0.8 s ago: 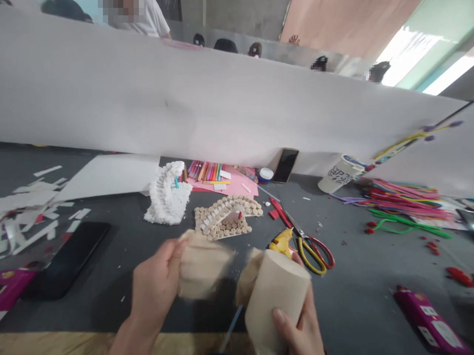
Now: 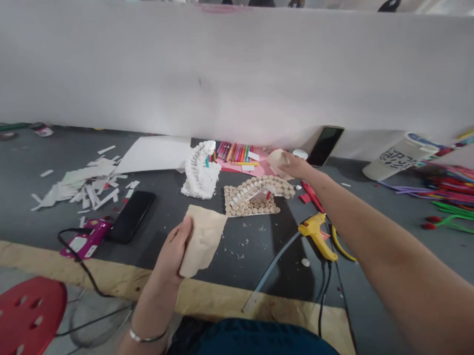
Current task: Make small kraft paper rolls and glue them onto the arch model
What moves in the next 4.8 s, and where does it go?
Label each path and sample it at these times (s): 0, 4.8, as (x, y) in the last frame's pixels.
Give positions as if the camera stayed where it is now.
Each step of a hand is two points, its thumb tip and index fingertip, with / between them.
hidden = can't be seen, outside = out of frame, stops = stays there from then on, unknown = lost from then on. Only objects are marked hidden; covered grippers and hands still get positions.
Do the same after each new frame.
beige paper roll: (279, 162) (290, 173)
square kraft paper sheet: (202, 238) (268, 266)
left hand: (193, 215)/(204, 224) (267, 275)/(271, 274)

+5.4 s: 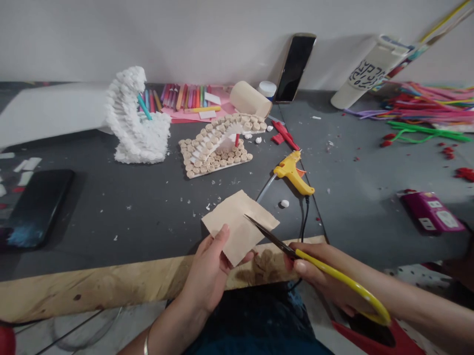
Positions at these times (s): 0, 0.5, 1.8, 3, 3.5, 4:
square kraft paper sheet: (238, 226) (246, 234) (244, 237) (241, 242) (242, 246) (219, 248)
scissors with red and yellow handles: (311, 266) (312, 268) hidden (295, 252) (294, 249) (290, 221)
left hand: (229, 226)/(237, 225) (248, 232)/(250, 233) (251, 238)/(253, 238) (248, 242)/(253, 240) (249, 244)/(255, 243) (219, 241)/(222, 236)
right hand: (285, 262)/(283, 271) (300, 262)/(300, 290) unknown

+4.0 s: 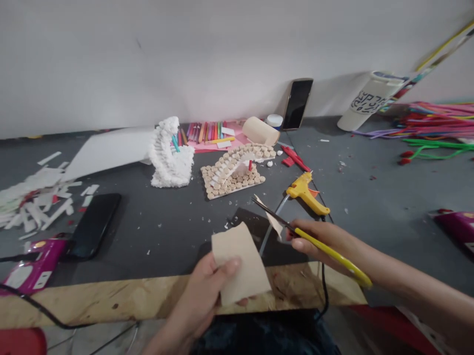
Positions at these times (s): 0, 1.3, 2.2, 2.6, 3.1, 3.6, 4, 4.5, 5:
square kraft paper sheet: (240, 263) (193, 192) stops
narrow kraft paper strip: (274, 222) (238, 208) (230, 242) (240, 241) (247, 231) (247, 231) (248, 231) (249, 229) (254, 227)
scissors with red and yellow handles: (307, 239) (345, 187) (354, 195) stops
left hand: (241, 254)/(243, 252) (230, 207)/(228, 208) (216, 247)/(220, 249) (221, 247)/(225, 250) (231, 232)/(234, 235) (230, 229)/(226, 234) (230, 229)/(223, 232) (234, 231)/(238, 232) (243, 232)/(238, 232)
right hand: (287, 239)/(292, 241) (346, 194)/(340, 185) (248, 245)/(243, 248) (265, 244)/(263, 248) (265, 238)/(261, 236) (265, 232)/(272, 237) (265, 232)/(278, 237) (267, 232)/(267, 234) (268, 226)/(269, 232)

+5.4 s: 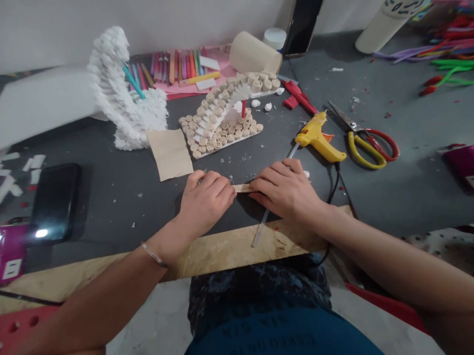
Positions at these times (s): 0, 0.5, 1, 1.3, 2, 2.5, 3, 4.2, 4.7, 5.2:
narrow kraft paper strip: (242, 188) (244, 188) (243, 189) (243, 190) (245, 188) (250, 186) (244, 203) (238, 198) stops
left hand: (233, 190)/(229, 194) (227, 192)/(225, 196) (224, 190)/(217, 195) (225, 190)/(214, 196) (231, 192)/(229, 193) (240, 185)/(234, 189) (237, 201)/(236, 208) (221, 200)/(223, 202) (215, 202)/(223, 206) (222, 200)/(217, 207)
right hand: (252, 188)/(257, 189) (262, 186)/(263, 189) (264, 184)/(269, 187) (263, 185)/(271, 188) (263, 181)/(263, 187) (268, 183)/(260, 185) (255, 201)/(254, 204) (257, 192)/(255, 196) (264, 197)/(254, 201) (252, 195)/(259, 199)

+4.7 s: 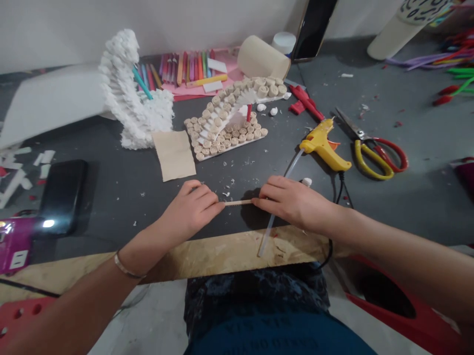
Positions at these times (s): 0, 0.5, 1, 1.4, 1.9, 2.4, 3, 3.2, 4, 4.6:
narrow kraft paper strip: (238, 202) (239, 202) (240, 201) (244, 174) (241, 178) (236, 180) (239, 176) (240, 181) (246, 119) (242, 50)
left hand: (216, 205)/(224, 209) (224, 203)/(218, 209) (224, 199)/(222, 207) (228, 175)/(228, 181) (232, 178)/(231, 184) (229, 176)/(230, 181) (233, 178)/(238, 177) (235, 180)/(236, 183) (238, 112)/(246, 118) (226, 33)/(247, 31)
right hand: (265, 203)/(256, 205) (253, 199)/(261, 204) (258, 195)/(258, 202) (267, 173)/(258, 177) (246, 181)/(242, 176) (245, 183)/(237, 184) (247, 178)/(239, 181) (247, 183)/(240, 184) (264, 122)/(250, 131) (269, 58)/(244, 80)

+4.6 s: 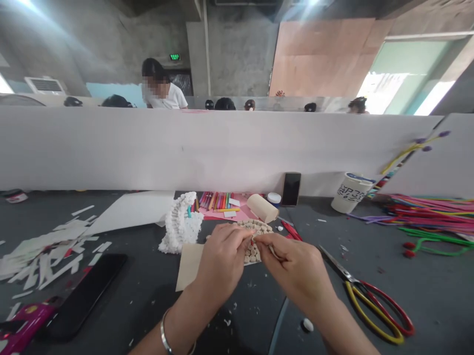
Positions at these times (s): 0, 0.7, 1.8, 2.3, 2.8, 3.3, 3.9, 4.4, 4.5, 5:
narrow kraft paper strip: (254, 238) (254, 234) (256, 236) (260, 236) (261, 232) (256, 236) (258, 236) (261, 234) (261, 236) (263, 245)
left hand: (248, 236)/(256, 234) (249, 232)/(253, 236) (253, 235)/(250, 240) (253, 236)/(261, 234) (254, 232)/(260, 228) (251, 233)/(255, 238) (254, 234)/(258, 236) (252, 233)/(260, 232) (253, 233)/(258, 233) (261, 243)/(256, 240)
right hand: (265, 243)/(255, 244) (265, 242)/(255, 242) (268, 240)/(257, 239) (273, 239)/(263, 237) (277, 237)/(268, 236) (270, 242)/(260, 240) (270, 240)/(260, 239) (271, 237)/(269, 241) (271, 238)/(270, 244) (272, 243)/(265, 247)

